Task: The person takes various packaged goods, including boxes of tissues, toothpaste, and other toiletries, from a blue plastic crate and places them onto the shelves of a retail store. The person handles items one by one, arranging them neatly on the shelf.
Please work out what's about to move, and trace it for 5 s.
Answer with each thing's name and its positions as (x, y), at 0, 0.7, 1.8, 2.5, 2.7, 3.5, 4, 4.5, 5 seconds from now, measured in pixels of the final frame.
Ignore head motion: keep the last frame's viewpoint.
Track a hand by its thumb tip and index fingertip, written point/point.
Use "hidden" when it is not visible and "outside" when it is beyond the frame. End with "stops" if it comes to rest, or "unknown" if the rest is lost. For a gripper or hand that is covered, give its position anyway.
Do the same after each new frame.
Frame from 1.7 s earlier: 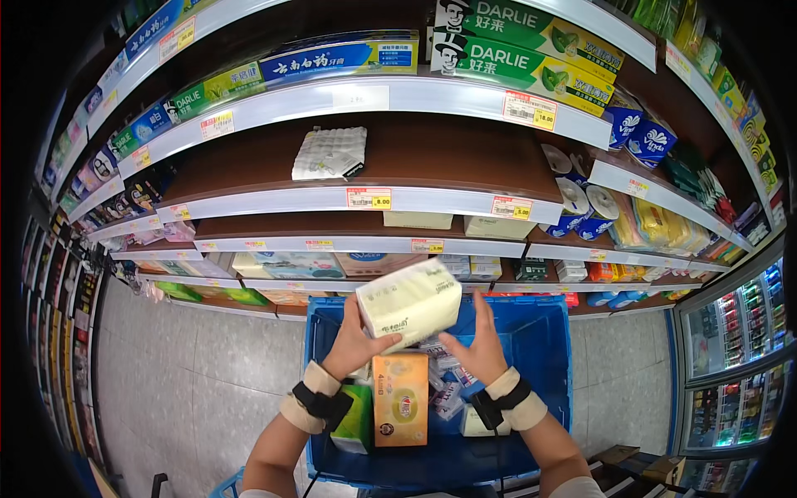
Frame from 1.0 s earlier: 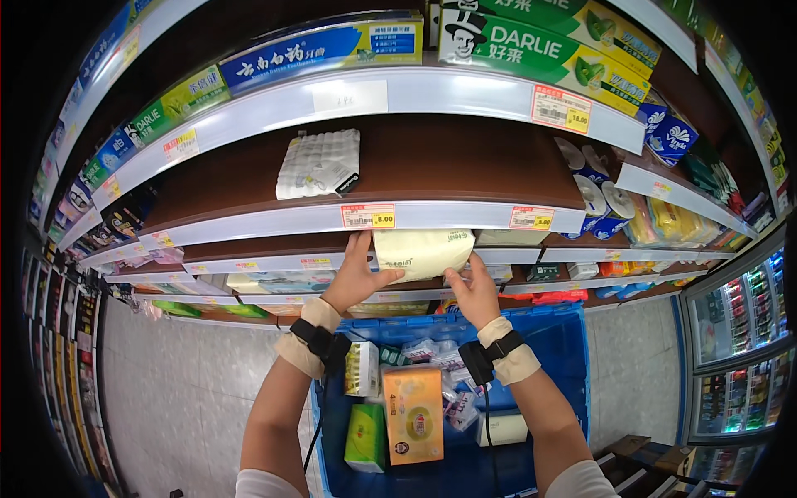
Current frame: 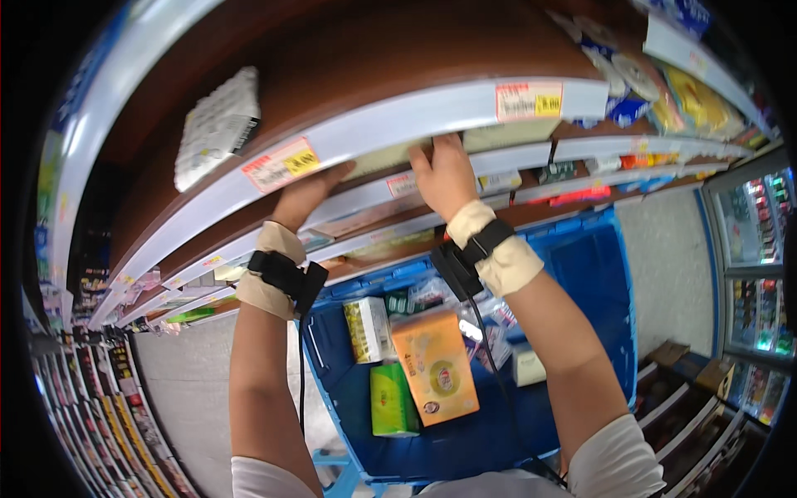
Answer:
cream tissue pack: (384, 159) (417, 141) (396, 110) (399, 116) (400, 127) stops
cream tissue pack: (529, 366) (529, 366) (529, 366) (529, 366) (529, 366) (529, 365) (534, 361) (531, 395) (481, 413)
left hand: (352, 169)/(340, 153) (350, 156)/(342, 136) (364, 122)/(357, 111) (353, 130)/(344, 121) (349, 153)/(328, 132) (398, 409)/(373, 379) (445, 420)/(423, 390) (517, 409)/(474, 341) (481, 409)/(443, 341)
right hand: (415, 152)/(424, 139) (407, 191)/(417, 162) (418, 200)/(424, 177) (545, 251)/(542, 240) (562, 267)/(562, 262) (529, 373)/(523, 339) (541, 370)/(529, 333) (541, 378)/(515, 313) (499, 408)/(466, 333)

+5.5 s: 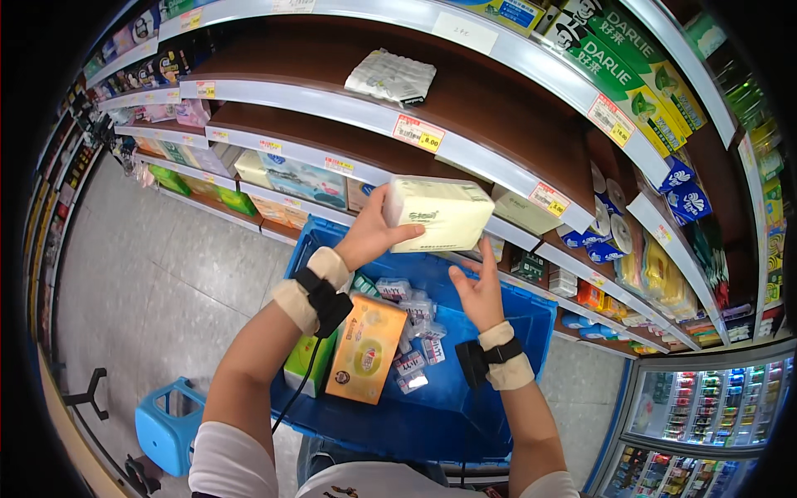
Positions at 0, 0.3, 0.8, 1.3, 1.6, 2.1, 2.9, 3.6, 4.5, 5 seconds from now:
cream tissue pack: (438, 214) (461, 189) (460, 179) (459, 175) (454, 173) (473, 179) (471, 175) (463, 179) (456, 188) (461, 187)
left hand: (419, 227)/(399, 186) (444, 205)/(427, 157) (447, 179)/(443, 158) (447, 174)/(442, 153) (443, 180)/(442, 145) (479, 145)/(475, 125) (473, 116)/(474, 112) (447, 134)/(449, 131) (422, 153)/(425, 158) (428, 154)/(422, 158)
right hand: (454, 269)/(485, 238) (469, 221)/(485, 206) (474, 206)/(492, 193) (476, 199)/(494, 187) (466, 203)/(493, 186) (472, 220)/(497, 200) (460, 224)/(481, 194) (457, 226)/(475, 197) (448, 272)/(464, 246) (466, 305)/(479, 281)

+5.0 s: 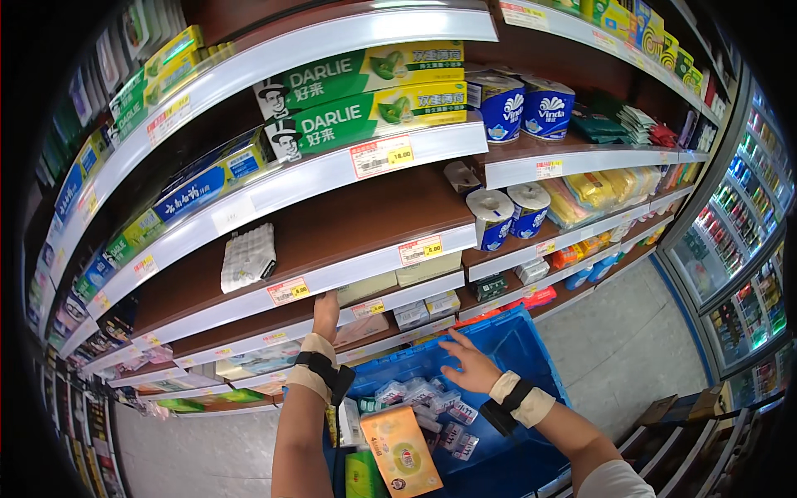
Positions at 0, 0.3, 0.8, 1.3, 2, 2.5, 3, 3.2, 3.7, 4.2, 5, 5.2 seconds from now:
orange tissue multipack: (401, 452) (401, 452) (401, 452) (401, 452) (401, 452) (401, 452) (402, 453) (402, 453) (394, 454) (387, 453) outside outside
left hand: (329, 279)/(333, 282) (328, 280)/(332, 281) (323, 301)/(324, 296) (365, 480)/(351, 467) outside outside/(389, 497) outside outside (381, 496)/(370, 484) (378, 447)/(379, 445) (315, 495)/(363, 469) outside/(353, 486)
right hand: (443, 371)/(441, 343) (435, 371)/(434, 345) (454, 382)/(453, 358) (488, 418)/(488, 399) (497, 417)/(499, 400) (462, 436)/(466, 419) (414, 457)/(413, 434) (413, 455)/(410, 436) (417, 449)/(419, 438) (414, 446)/(416, 429) (450, 478)/(418, 405) outside/(397, 455)

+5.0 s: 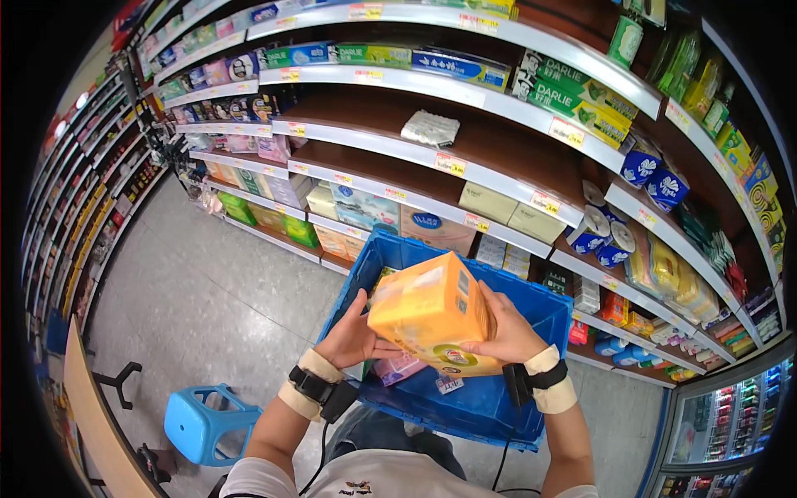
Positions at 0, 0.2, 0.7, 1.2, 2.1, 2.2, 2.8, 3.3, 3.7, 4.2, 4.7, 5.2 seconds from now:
orange tissue multipack: (433, 316) (403, 341) (272, 301) (221, 245) (329, 157) (330, 149) (342, 150) (347, 155) (349, 155) (357, 154) (362, 148) (364, 142)
left hand: (364, 290)/(406, 305) (355, 304)/(391, 310) (271, 294)/(303, 296) (225, 261)/(253, 266) (304, 163)/(326, 174) (312, 157)/(332, 169) (333, 157)/(345, 165) (327, 170)/(338, 164) (328, 169)/(337, 165) (329, 178)/(340, 159) (327, 181)/(339, 155) (333, 186)/(344, 159)
right hand: (466, 350)/(485, 283) (456, 368)/(464, 288) (329, 339)/(328, 265) (254, 284)/(254, 233) (329, 199)/(337, 157) (334, 194)/(342, 153) (347, 190)/(348, 154) (346, 182)/(343, 158) (365, 203)/(386, 173) (380, 204)/(389, 175) (386, 200)/(399, 177) (404, 203)/(422, 183)

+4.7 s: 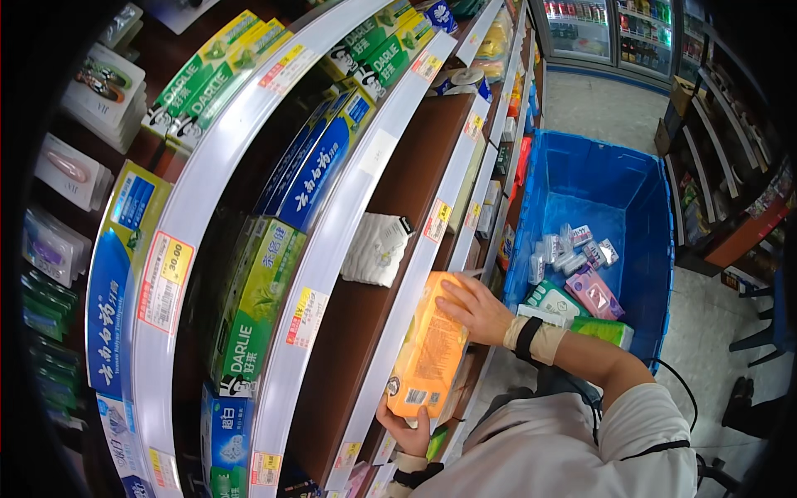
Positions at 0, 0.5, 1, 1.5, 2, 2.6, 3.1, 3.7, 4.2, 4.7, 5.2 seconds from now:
orange tissue multipack: (430, 345) (435, 333) (436, 333) (435, 340) (428, 326) (419, 324) (412, 322) (412, 318) (418, 315) (424, 309) (422, 308)
left hand: (425, 409)/(386, 396) (433, 399)/(396, 387) (436, 392)/(390, 378) (452, 401)/(389, 387) (420, 379)/(396, 370) (367, 383)/(359, 375) (364, 373)/(357, 364) (365, 369)/(358, 359) (368, 368)/(361, 358) (381, 358)/(374, 350) (393, 375)/(391, 368)
right hand: (458, 324)/(439, 302) (464, 300)/(448, 271) (476, 312)/(459, 254) (477, 323)/(458, 266) (455, 302)/(439, 251) (415, 266)/(407, 258) (429, 262)/(412, 252) (429, 269)/(424, 253) (432, 270)/(428, 252) (441, 265)/(435, 246) (424, 237)/(421, 222)

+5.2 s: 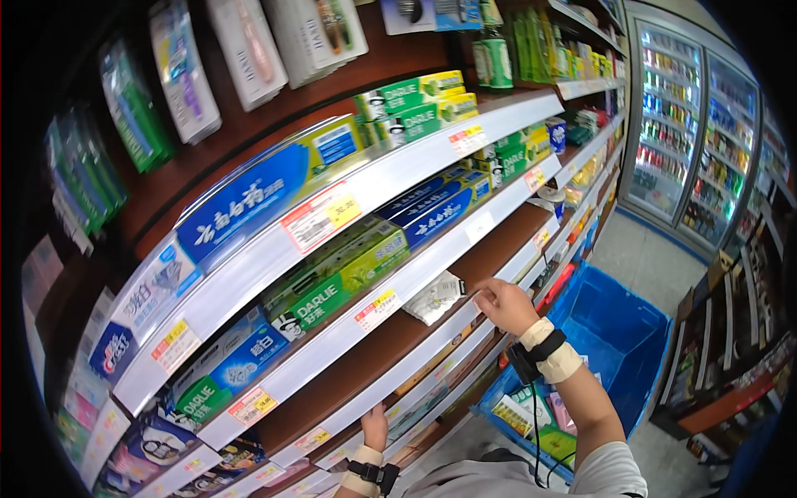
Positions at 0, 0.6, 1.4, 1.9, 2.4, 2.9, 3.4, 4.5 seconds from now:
green tissue pack: (558, 444) (558, 444) (558, 444) (558, 444) (553, 450) (551, 447) (554, 443) (569, 420)
folded white towel: (436, 298) (414, 319) (399, 322) stops
left hand: (379, 398)/(379, 393) (390, 425)/(390, 417) (393, 455)/(395, 447) (412, 454)/(416, 448) (432, 464)/(430, 459) (439, 470)/(436, 466) (441, 465)/(437, 459) (458, 455)/(453, 446)
right hand: (475, 301)/(477, 289) (418, 322)/(422, 306) (495, 335)/(496, 316) (565, 431)/(578, 417) (553, 454)/(561, 434) (551, 466)/(556, 427) (559, 464)/(554, 440) (582, 430)/(585, 382)

